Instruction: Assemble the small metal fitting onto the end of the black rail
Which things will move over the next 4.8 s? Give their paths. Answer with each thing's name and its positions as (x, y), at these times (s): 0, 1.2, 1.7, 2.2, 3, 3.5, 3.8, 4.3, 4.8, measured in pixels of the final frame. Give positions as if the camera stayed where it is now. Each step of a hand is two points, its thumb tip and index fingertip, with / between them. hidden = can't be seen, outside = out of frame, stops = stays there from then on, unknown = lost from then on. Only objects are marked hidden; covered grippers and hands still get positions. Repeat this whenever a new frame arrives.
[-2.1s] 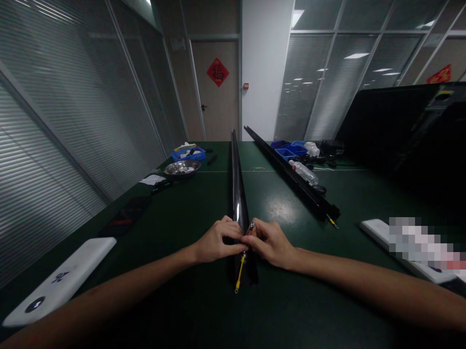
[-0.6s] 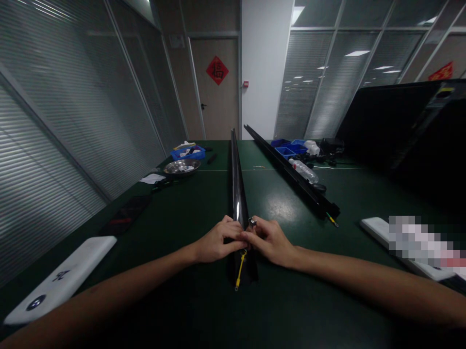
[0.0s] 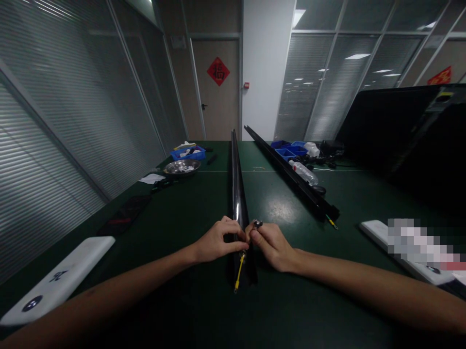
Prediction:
right hand: (251, 233)/(247, 244) (258, 224)/(252, 230) (258, 225)/(251, 230) stops

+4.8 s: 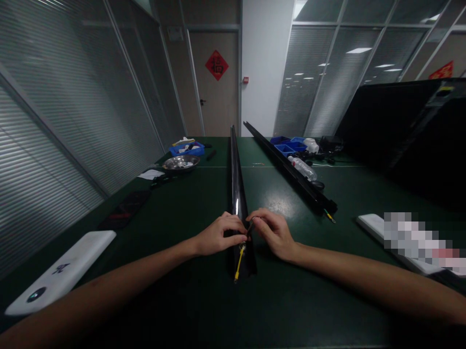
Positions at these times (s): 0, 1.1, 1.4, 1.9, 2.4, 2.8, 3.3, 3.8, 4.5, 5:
right hand: (255, 221)/(249, 224) (258, 220)/(248, 226) (256, 222)/(247, 224) (257, 221)/(252, 219) (255, 222)/(250, 217) (251, 222)/(251, 225) (250, 218)/(249, 227) (250, 217)/(248, 230) (249, 223)/(251, 237) (250, 224)/(247, 234)

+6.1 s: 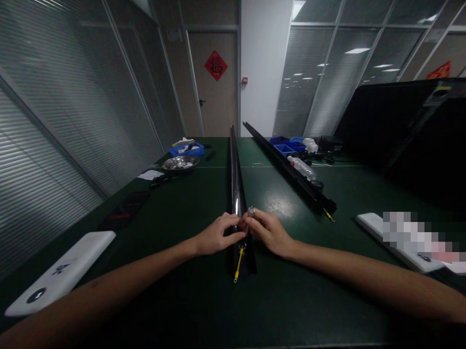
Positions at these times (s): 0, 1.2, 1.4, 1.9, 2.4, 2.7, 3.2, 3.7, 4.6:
right hand: (246, 220)/(243, 228) (244, 226)/(233, 226) (244, 226)/(238, 234) (245, 225)/(241, 230) (243, 226)/(240, 223) (244, 226)/(242, 229) (244, 227)/(241, 227) (243, 229)/(241, 228) (246, 228)/(244, 225)

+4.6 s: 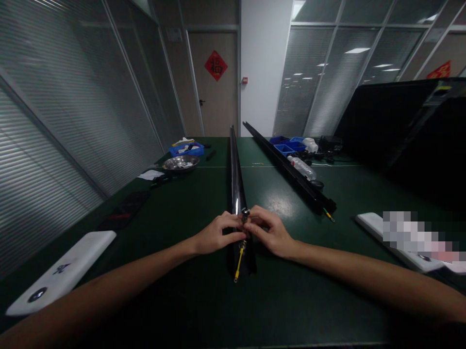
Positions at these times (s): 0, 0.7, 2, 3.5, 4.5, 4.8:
small dark metal fitting with silver ring end: (245, 216) (252, 216) (254, 220) stops
right hand: (246, 227)/(244, 225) (246, 221)/(250, 222) (251, 221)/(250, 230) (255, 214)/(253, 215) (256, 213)/(252, 210) (257, 212)/(252, 214)

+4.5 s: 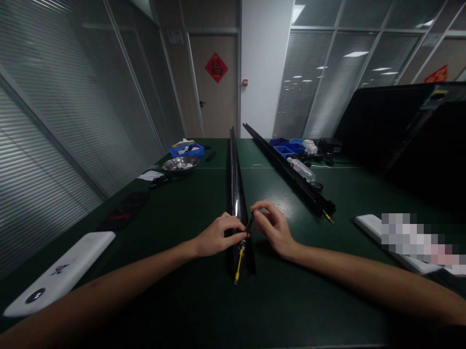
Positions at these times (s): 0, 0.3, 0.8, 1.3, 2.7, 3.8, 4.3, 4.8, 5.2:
right hand: (255, 214)/(252, 211) (257, 213)/(252, 215) (265, 207)/(260, 204) (254, 213)/(249, 212) (255, 217)/(251, 213) (255, 218)/(250, 216) (254, 218)/(249, 215) (255, 218)/(249, 215) (257, 215)/(250, 216)

